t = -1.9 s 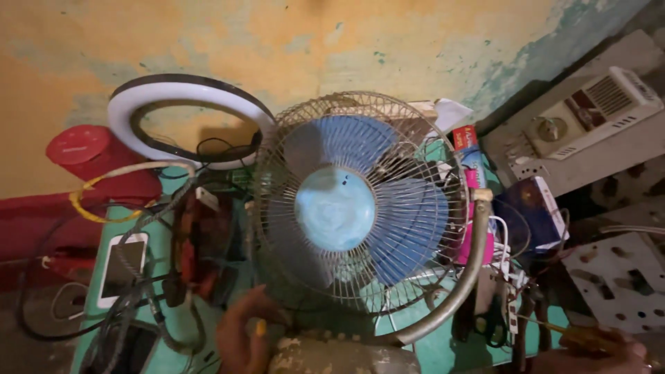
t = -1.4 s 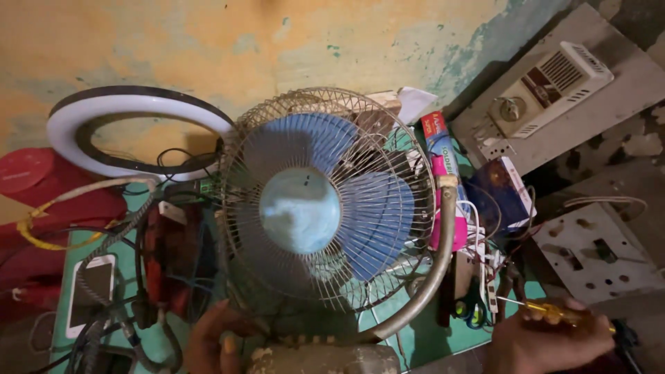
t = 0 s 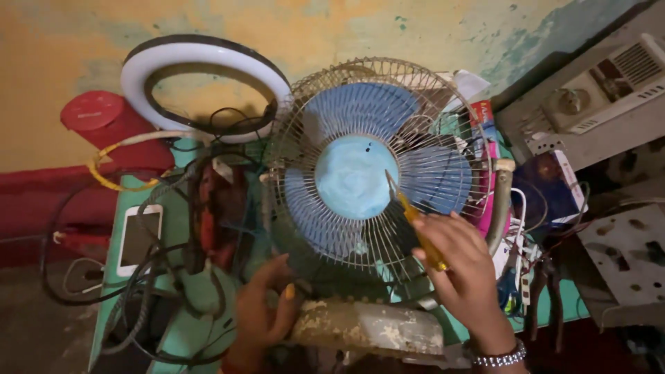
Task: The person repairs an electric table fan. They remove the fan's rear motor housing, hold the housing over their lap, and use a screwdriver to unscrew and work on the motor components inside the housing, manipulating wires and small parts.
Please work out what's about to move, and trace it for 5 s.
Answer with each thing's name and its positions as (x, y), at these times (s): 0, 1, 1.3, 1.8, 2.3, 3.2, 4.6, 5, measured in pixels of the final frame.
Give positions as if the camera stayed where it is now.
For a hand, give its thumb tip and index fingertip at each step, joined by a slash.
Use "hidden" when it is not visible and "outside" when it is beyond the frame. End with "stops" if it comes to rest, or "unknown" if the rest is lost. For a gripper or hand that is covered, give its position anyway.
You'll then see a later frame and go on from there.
yellow-handled screwdriver: (418, 223) (582, 254) (590, 270) (567, 265) (561, 266) (561, 266) (557, 257) (565, 261)
table fan with blue blades: (361, 197) (361, 197) (379, 191) (381, 191) (379, 190) (376, 194) stops
left hand: (288, 288)/(281, 259) (319, 231)/(290, 194) (397, 207)/(340, 141) (400, 208)/(347, 150) (410, 199)/(342, 145) (399, 198)/(338, 144) (397, 213)/(339, 143) (392, 203)/(338, 140)
right hand: (413, 252)/(416, 220) (586, 273)/(603, 260) (603, 287)/(613, 276) (579, 280)/(578, 267) (574, 277)/(572, 266) (576, 275)/(575, 265) (572, 265)/(568, 256) (578, 267)/(571, 259)

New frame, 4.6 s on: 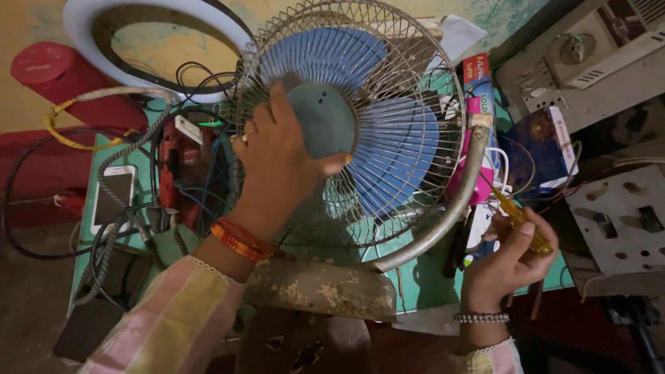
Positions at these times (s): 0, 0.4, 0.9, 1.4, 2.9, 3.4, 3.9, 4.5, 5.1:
yellow-handled screwdriver: (517, 216) (524, 220) (521, 220) (520, 219) hidden outside outside outside (363, 357)
table fan with blue blades: (330, 151) (330, 149) (329, 149) (329, 148) (306, 154) stops
left hand: (345, 166)/(275, 85) (335, 154)/(269, 79) (329, 147)/(284, 89) (331, 151)/(285, 84) (168, 277)/(152, 248) (152, 311)/(138, 286) (243, 335)/(246, 307) (245, 289)/(270, 284) (254, 289)/(267, 287)
right hand: (530, 225)/(530, 215) (536, 226)/(532, 218) (535, 224)/(532, 214) (534, 223)/(531, 213) (512, 360)/(511, 342) outside outside outside/(403, 363) outside/(377, 361)

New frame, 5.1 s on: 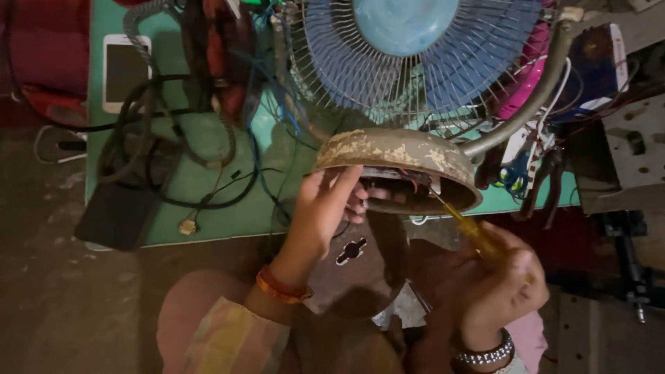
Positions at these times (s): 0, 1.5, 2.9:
yellow-handled screwdriver: (478, 236) (471, 206) (495, 211)
left hand: (354, 168)/(360, 171) (352, 163)/(362, 166) (365, 160)/(367, 159)
right hand: (526, 261)/(486, 242) (490, 211)/(477, 198) (513, 216)/(508, 207)

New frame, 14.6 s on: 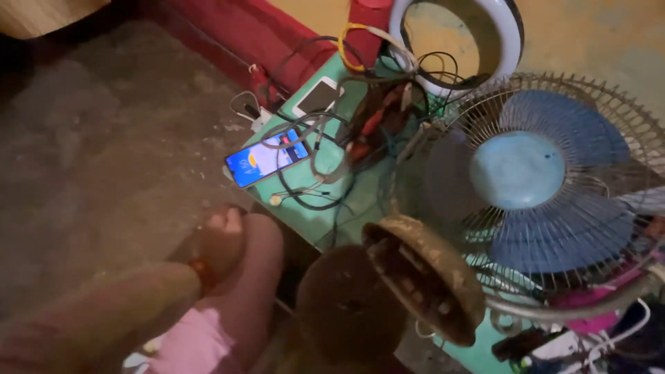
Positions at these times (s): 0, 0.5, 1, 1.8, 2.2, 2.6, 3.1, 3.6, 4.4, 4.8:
yellow-handled screwdriver: hidden hidden hidden outside outside outside outside outside (362, 329) (362, 323)
left hand: (234, 235)/(230, 234) (260, 170)/(273, 149) (271, 210)/(285, 179) (299, 244)/(299, 198) (318, 285)/(324, 260) (335, 246)/(361, 256) (341, 239)/(358, 255) (341, 240)/(358, 254) (351, 250)/(360, 249) (351, 253)/(360, 254)

